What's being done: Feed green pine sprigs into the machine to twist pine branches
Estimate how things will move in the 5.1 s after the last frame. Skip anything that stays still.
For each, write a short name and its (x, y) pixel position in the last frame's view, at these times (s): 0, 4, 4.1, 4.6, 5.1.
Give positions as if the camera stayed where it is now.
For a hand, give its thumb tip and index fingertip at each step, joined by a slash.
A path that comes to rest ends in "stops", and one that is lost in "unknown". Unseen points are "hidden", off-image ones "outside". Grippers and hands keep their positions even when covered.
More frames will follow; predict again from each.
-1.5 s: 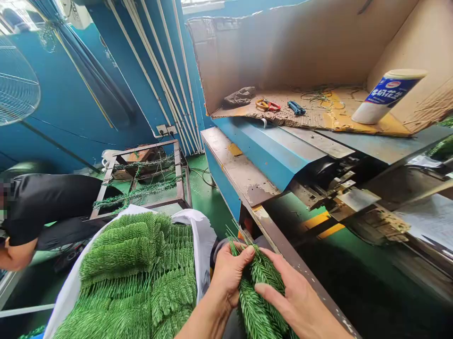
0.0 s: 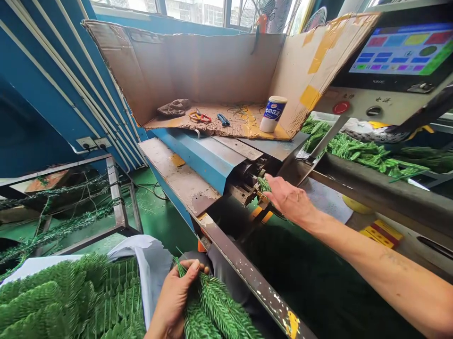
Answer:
bunch of green pine sprigs: (211, 306) hidden (226, 278) (219, 283) (217, 290)
thin metal rod: hidden (311, 199) (285, 189) (253, 178) hidden
right hand: (268, 189)/(266, 172) (320, 211)/(315, 214) (292, 196)/(290, 201) (253, 184)/(253, 173) (243, 203)/(254, 183)

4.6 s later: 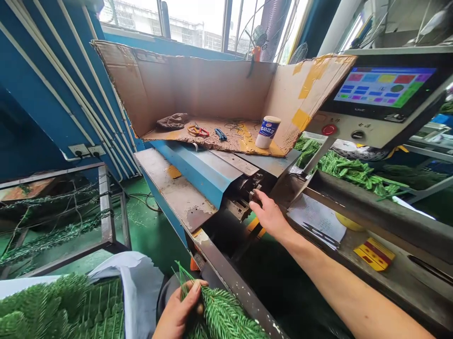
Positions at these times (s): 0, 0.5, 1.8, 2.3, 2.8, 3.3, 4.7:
bunch of green pine sprigs: (216, 313) (214, 322) outside outside outside outside hidden
small cluster of green pine sprigs: hidden hidden (268, 210) (294, 219) stops
thin metal rod: (251, 194) hidden hidden hidden (261, 199) stops
left hand: (200, 280)/(205, 285) (196, 281)/(204, 283) (199, 314)/(202, 301) (205, 288)/(204, 286) (210, 284)/(216, 279) (234, 281)/(232, 278) unknown
right hand: (251, 200)/(250, 188) (241, 221)/(252, 199) (263, 217)/(262, 189) (208, 304)/(201, 280) (231, 299)/(221, 271) (253, 312)/(239, 286) (360, 207)/(353, 206)

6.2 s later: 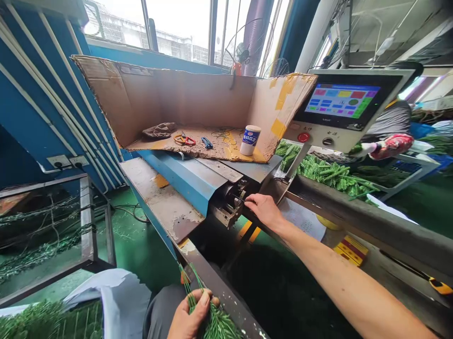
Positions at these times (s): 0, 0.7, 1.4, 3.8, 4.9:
bunch of green pine sprigs: hidden (212, 332) outside (215, 336) hidden
small cluster of green pine sprigs: hidden hidden (276, 249) (298, 240) (298, 240)
thin metal rod: (242, 200) hidden hidden (251, 208) (251, 208)
thin metal rod: hidden hidden hidden (336, 200) (286, 214)
right hand: (247, 204)/(244, 205) (233, 217)/(241, 197) (261, 244)/(251, 223) (335, 190)/(334, 191) (292, 222)/(291, 224)

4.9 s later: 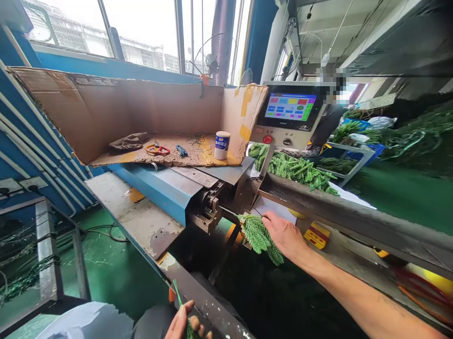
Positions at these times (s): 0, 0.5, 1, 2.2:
bunch of green pine sprigs: hidden outside outside (184, 328)
small cluster of green pine sprigs: (259, 235) (260, 236) (310, 308) hidden
thin metal rod: (258, 212) (259, 208) (270, 226) hidden
right hand: (263, 219)/(262, 220) (264, 218)/(264, 214) (272, 230)/(271, 232) (184, 316)/(181, 276)

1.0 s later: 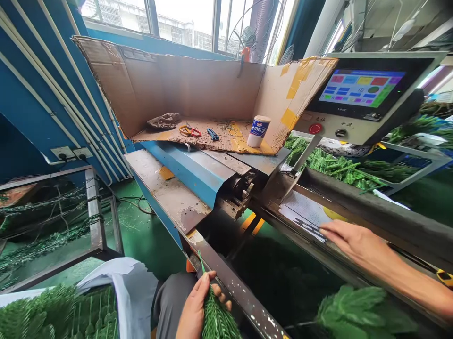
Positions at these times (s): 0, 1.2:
bunch of green pine sprigs: (217, 318) (217, 298)
left hand: (209, 274)/(214, 274) (200, 264)/(204, 258)
right hand: (310, 227)/(307, 228) (218, 288)/(213, 252)

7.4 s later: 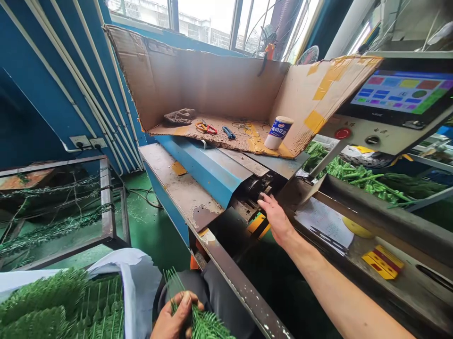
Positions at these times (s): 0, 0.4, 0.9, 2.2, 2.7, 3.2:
bunch of green pine sprigs: (200, 320) (212, 335) outside outside outside (234, 325)
small cluster of green pine sprigs: hidden hidden (300, 212) (337, 235) stops
thin metal rod: hidden hidden hidden hidden (387, 210) (336, 202)
left hand: (192, 295)/(195, 304) (209, 273)/(214, 275) (232, 307)/(234, 298) (221, 307)/(227, 300) unknown
right hand: (259, 200)/(258, 193) (234, 299)/(224, 258) (301, 219)/(289, 201) unknown

